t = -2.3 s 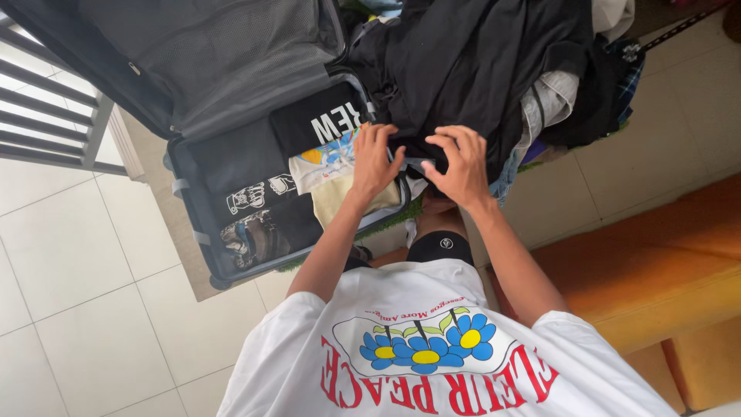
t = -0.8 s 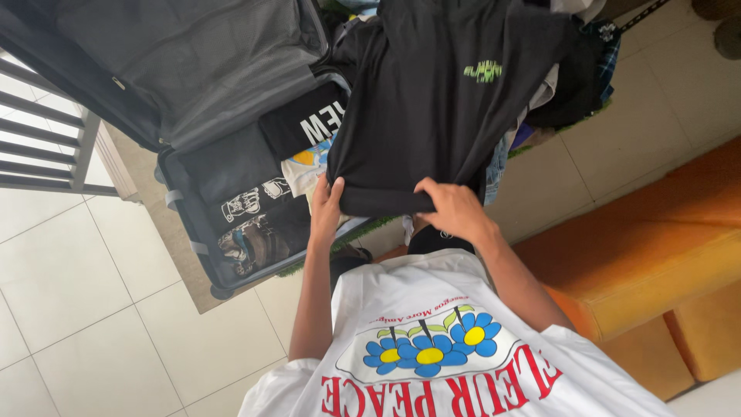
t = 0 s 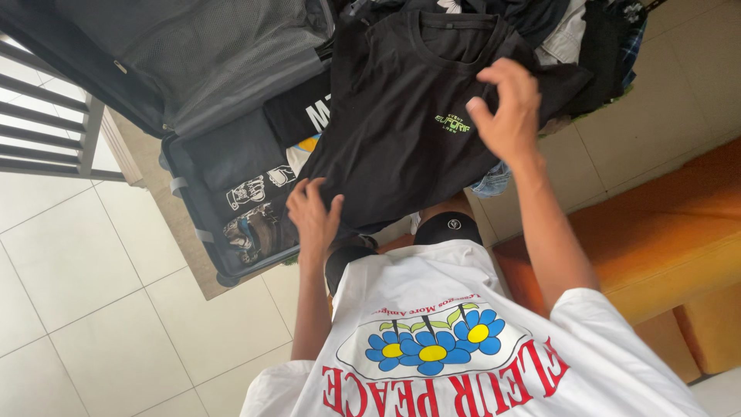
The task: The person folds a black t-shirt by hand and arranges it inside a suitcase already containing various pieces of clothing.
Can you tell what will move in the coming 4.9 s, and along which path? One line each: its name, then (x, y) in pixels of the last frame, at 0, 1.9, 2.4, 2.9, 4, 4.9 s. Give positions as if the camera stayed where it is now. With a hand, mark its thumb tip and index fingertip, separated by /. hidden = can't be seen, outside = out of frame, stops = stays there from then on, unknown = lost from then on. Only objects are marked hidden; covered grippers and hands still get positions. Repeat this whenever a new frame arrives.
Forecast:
black t-shirt with colorful UFO print: (399, 122) (556, 95) outside (461, 38) (450, 67) (443, 60)
left hand: (340, 198)/(321, 180) outside unknown
right hand: (474, 106)/(483, 79) (702, 65)/(713, 47) (689, 111)/(705, 90) (490, 248)/(488, 224) (592, 39)/(592, 42) outside

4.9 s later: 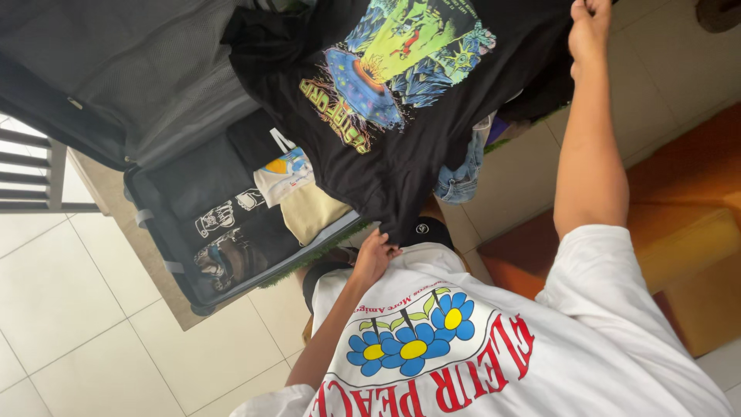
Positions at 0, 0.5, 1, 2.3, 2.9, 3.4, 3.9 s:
black t-shirt with colorful UFO print: (405, 70) (405, 66) (413, 66) (429, 71) (436, 75) (420, 77) (423, 68)
left hand: (387, 235)/(391, 230) (396, 240)/(395, 235) (391, 243)/(392, 223) (390, 254)/(387, 244) (401, 302)/(386, 294) (296, 180)/(289, 181) (298, 151)/(281, 148)
right hand: outside (590, 1)/outside (603, 21)/(601, 27) (642, 29)/(637, 17) (707, 23)/(698, 7) unknown

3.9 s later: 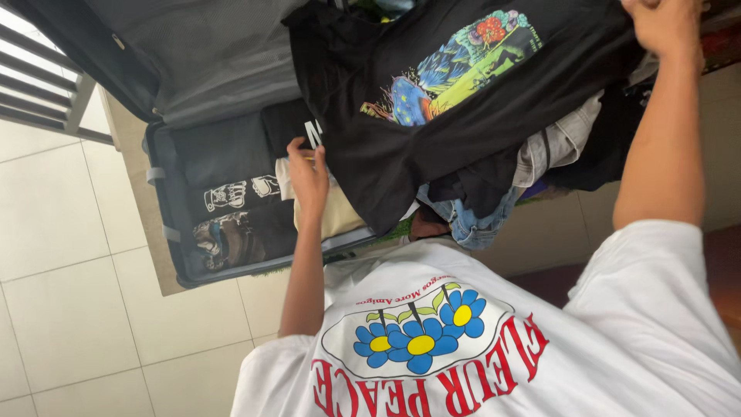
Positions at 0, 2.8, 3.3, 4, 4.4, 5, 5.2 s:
black t-shirt with colorful UFO print: (463, 93) (290, 89) (282, 129) (337, 193) (332, 202) (355, 196) (349, 194)
left hand: (320, 147)/(304, 140) outside outside (201, 327)/(195, 319) (191, 302)/(185, 285) (210, 124)/(189, 92) (211, 125)/(196, 103)

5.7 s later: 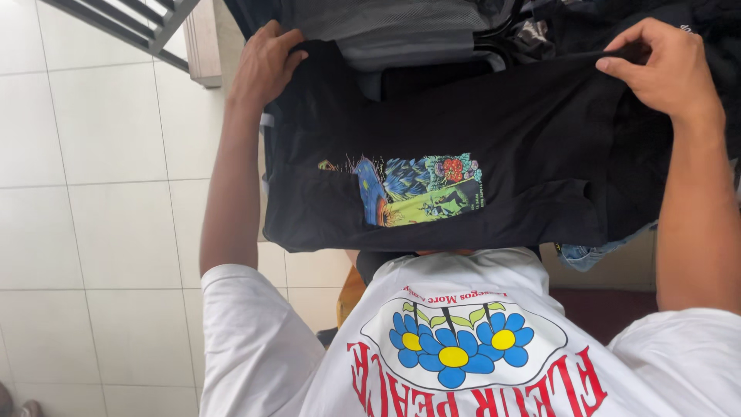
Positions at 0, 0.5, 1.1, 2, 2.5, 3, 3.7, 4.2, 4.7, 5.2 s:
black t-shirt with colorful UFO print: (434, 174) (439, 176) (436, 194) (438, 181) (433, 166) (429, 107) (443, 107) (448, 112) (447, 100) (439, 103)
left hand: (304, 54)/(300, 38) (310, 203)/(315, 188) (311, 236)/(308, 223) (313, 160)/(305, 144) (282, 151)/(271, 137) (271, 65)/(244, 48) (338, 155)/(334, 142) (337, 164)/(331, 153) (283, 4)/outside (328, 127)/(325, 103)
right hand: (602, 62)/(618, 51) (608, 161)/(607, 154) (593, 190)/(598, 184) (546, 142)/(543, 120) (589, 101)/(597, 92) (590, 27)/(607, 9) (559, 107)/(567, 96) (579, 100)/(591, 87) (575, 100)/(585, 90) (565, 108)/(576, 105)

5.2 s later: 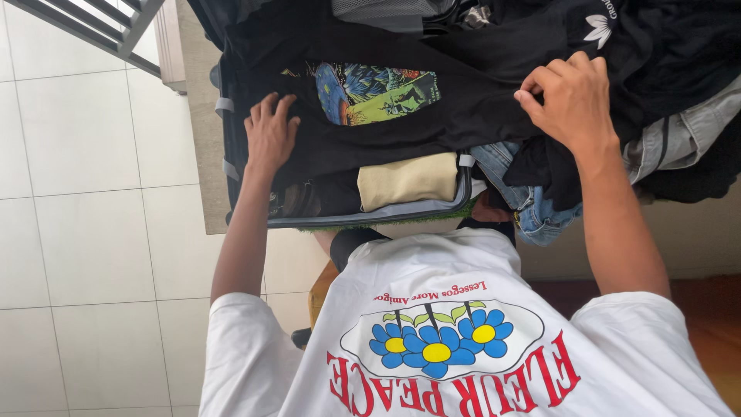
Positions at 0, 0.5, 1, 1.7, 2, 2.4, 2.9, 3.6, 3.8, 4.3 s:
black t-shirt with colorful UFO print: (405, 95) (412, 92) (403, 87) (398, 96) (402, 100) (410, 109) (411, 107) (391, 109) (387, 130) (381, 167)
left hand: (296, 122)/(292, 97) (279, 89)/(277, 74) (254, 67)/(248, 59) (267, 191)/(264, 172) (218, 161)/(222, 152) (256, 203)/(254, 183) (243, 198)/(239, 181) (172, 156)/(171, 147) (179, 195)/(178, 183) (231, 263)/(229, 250)
right hand: (523, 97)/(533, 94) (523, 86)/(522, 59) (502, 77)/(503, 64) (520, 139)/(523, 131) (552, 137)/(553, 133) (540, 145)/(548, 135) (542, 141)/(547, 129) (552, 132)/(568, 119) (557, 176)/(566, 158) (532, 217)/(538, 209)

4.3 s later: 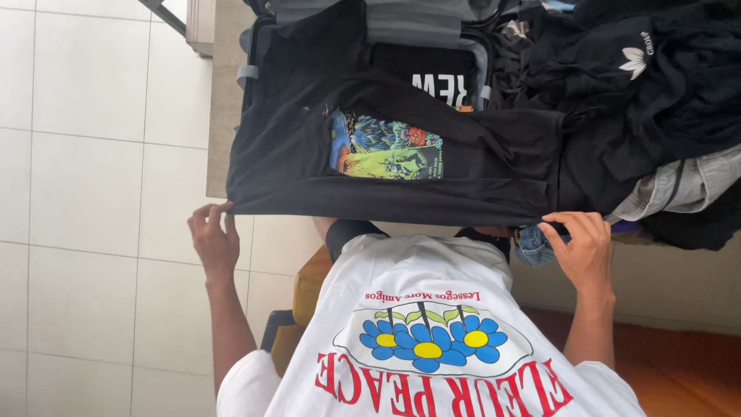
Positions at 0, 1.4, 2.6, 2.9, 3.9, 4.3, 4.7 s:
black t-shirt with colorful UFO print: (399, 148) (406, 146) (414, 142) (416, 138) (419, 135) (416, 145) (414, 138)
left hand: (229, 217)/(229, 203) (302, 19)/(300, 3) outside outside (316, 133)/(311, 104) (307, 119)/(304, 104) (286, 99)/(276, 87)
right hand: (540, 226)/(548, 219) (578, 92)/(577, 87) (595, 55)/(599, 54) (590, 50)/(594, 52) (614, 56)/(624, 48) (516, 190)/(521, 168) (553, 165)/(558, 157)

